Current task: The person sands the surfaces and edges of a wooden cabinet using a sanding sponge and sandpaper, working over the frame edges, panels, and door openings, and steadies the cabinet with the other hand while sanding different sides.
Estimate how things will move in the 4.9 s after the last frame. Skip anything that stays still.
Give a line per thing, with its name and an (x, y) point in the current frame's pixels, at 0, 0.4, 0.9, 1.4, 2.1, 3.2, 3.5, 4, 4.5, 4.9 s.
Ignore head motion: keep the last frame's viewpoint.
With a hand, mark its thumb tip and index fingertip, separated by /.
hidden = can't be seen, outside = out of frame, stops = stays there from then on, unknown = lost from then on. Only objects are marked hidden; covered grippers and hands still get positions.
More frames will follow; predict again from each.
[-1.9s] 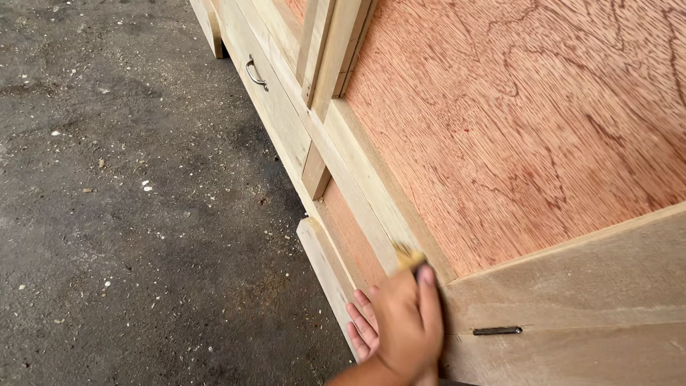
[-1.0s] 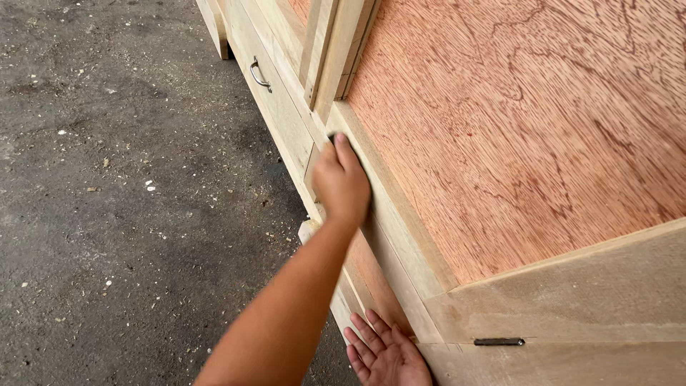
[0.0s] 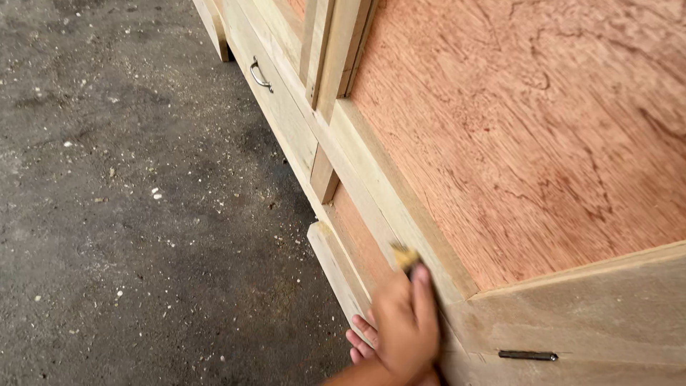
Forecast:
yellow-backed black sandpaper: (407, 259) (307, 123) (335, 151) (395, 253) (346, 200) (518, 291) outside outside outside (497, 238)
left hand: (419, 269)/(423, 282) (315, 111)/(333, 138) (341, 146)/(356, 168) (403, 251)/(409, 259) (356, 200)/(366, 211) (526, 334)/(505, 334) outside outside outside (503, 282)/(489, 278)
right hand: (401, 323)/(370, 320) (406, 329)/(377, 314) (408, 345)/(377, 333) (403, 335)/(370, 327) (402, 356)/(384, 345) outside unknown

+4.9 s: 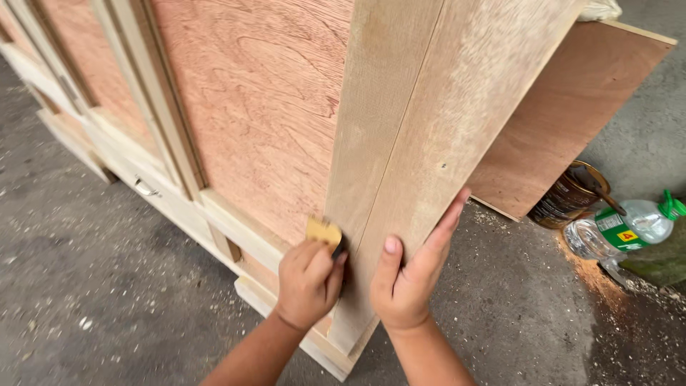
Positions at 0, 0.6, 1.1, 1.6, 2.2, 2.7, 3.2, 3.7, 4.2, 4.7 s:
yellow-backed black sandpaper: (326, 235) (356, 216) (312, 241) (444, 339) (452, 147) (444, 158) (393, 206) (352, 245) (361, 257) (417, 279)
left hand: (341, 258)/(331, 259) (370, 253)/(359, 253) (301, 248)/(308, 255) (299, 257)/(289, 233) (328, 285)/(314, 240) (328, 286)/(314, 240) (327, 288)/(316, 250) stops
right hand: (396, 240)/(459, 207) (376, 292)/(424, 266) (355, 323)/(372, 326) (433, 373)/(480, 338) (427, 201)/(420, 160) (429, 200)/(410, 163) (379, 233)/(367, 198) (352, 264)/(337, 229) (366, 285)/(349, 251) (402, 291)/(391, 269)

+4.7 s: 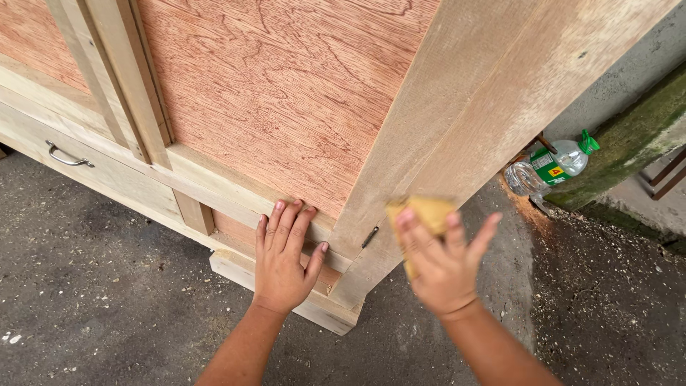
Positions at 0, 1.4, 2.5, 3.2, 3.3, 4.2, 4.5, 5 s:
yellow-backed black sandpaper: (422, 221) (400, 248) (410, 224) (357, 288) (348, 301) (326, 228) (339, 262) (319, 225)
left hand: (324, 244)/(309, 207) (376, 246)/(373, 253) (385, 245)/(373, 262) (350, 290)/(343, 300) (341, 299)/(334, 288) (344, 245)/(333, 216) (343, 266)/(350, 243) (327, 245)/(322, 233)
right hand: (407, 235)/(397, 214) (392, 242)/(393, 243) (397, 230)/(410, 231) (348, 278)/(362, 282) (347, 289)/(361, 303) (384, 259)/(433, 238) (394, 227)/(442, 201) (397, 232)/(451, 208)

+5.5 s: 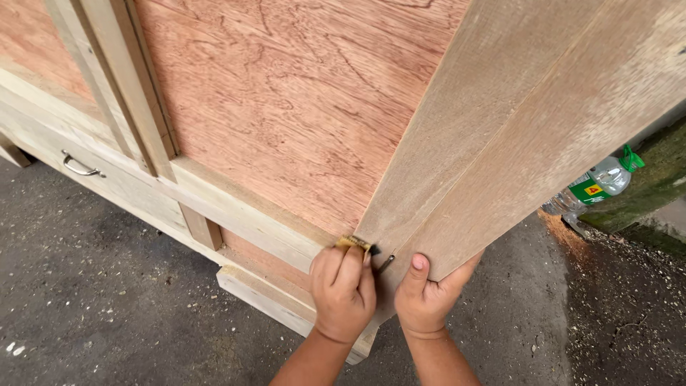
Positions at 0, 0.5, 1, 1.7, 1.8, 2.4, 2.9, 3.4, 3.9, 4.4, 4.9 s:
yellow-backed black sandpaper: (355, 250) (197, 173) (282, 216) (183, 186) (256, 228) (302, 237) (296, 220) (189, 173) (172, 168) (191, 165) (284, 205)
left hand: (363, 267)/(360, 257) (199, 188)/(202, 175) (281, 217)/(291, 210) (215, 180)/(216, 171) (294, 225)/(299, 226) (330, 250)/(327, 225) (314, 237)/(309, 216) (197, 166)/(222, 194) (182, 158)/(205, 176) (205, 159)/(206, 169) (282, 217)/(281, 215)
right hand: (418, 255)/(483, 229) (420, 244)/(482, 221) (399, 240)/(472, 217) (352, 256)/(366, 217) (351, 258)/(365, 220) (356, 260)/(371, 220) (350, 257)/(368, 218) (356, 261)/(375, 221) (345, 279)/(378, 225) (347, 272)/(376, 224) (381, 256)/(481, 247)

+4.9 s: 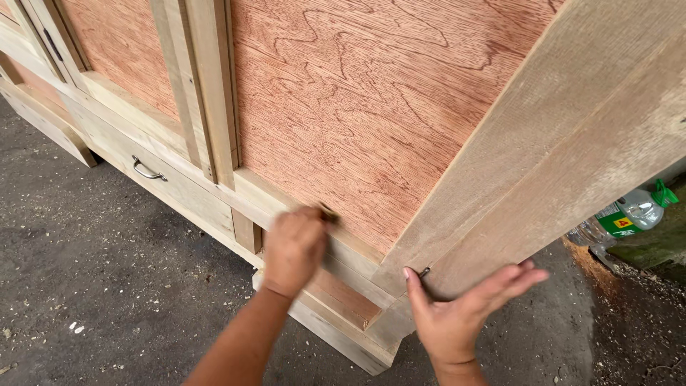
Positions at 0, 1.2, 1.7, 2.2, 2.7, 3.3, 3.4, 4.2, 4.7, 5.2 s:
yellow-backed black sandpaper: (323, 217) outside (532, 150) outside outside (412, 233) (385, 275) (579, 86) outside (491, 150)
left hand: (320, 228)/(320, 225) outside (539, 169)/(538, 157) outside outside (417, 244)/(414, 234) (391, 283)/(389, 270) (590, 90)/(581, 81) outside (455, 157)/(474, 137)
right hand: (410, 271)/(509, 268) (645, 125)/outside outside outside outside (649, 117)/outside (650, 122)/outside (608, 138)/(673, 97) (633, 128)/outside (500, 218)/(571, 194)

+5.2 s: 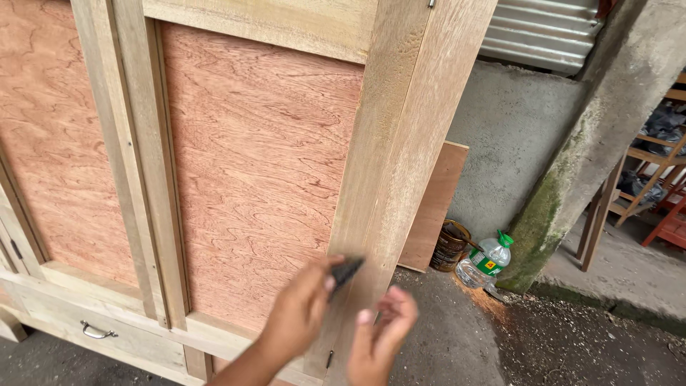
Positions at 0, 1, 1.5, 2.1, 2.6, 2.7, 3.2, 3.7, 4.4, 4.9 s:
yellow-backed black sandpaper: (344, 272) (397, 253) (464, 137) (385, 189) (386, 172) (406, 125) (413, 106) (405, 153) (436, 155) (476, 107)
left hand: (326, 282)/(335, 266) (363, 195)/(362, 150) (373, 200)/(376, 159) (353, 188)/(360, 150) stops
right hand: (361, 308)/(396, 283) (365, 270)/(382, 240) (416, 187)/(433, 147) (353, 203)/(369, 161) (357, 183)/(371, 141) (375, 164)/(388, 122) (384, 158)/(390, 114) (380, 202)/(385, 166) (393, 193)/(416, 152) (425, 144)/(456, 100)

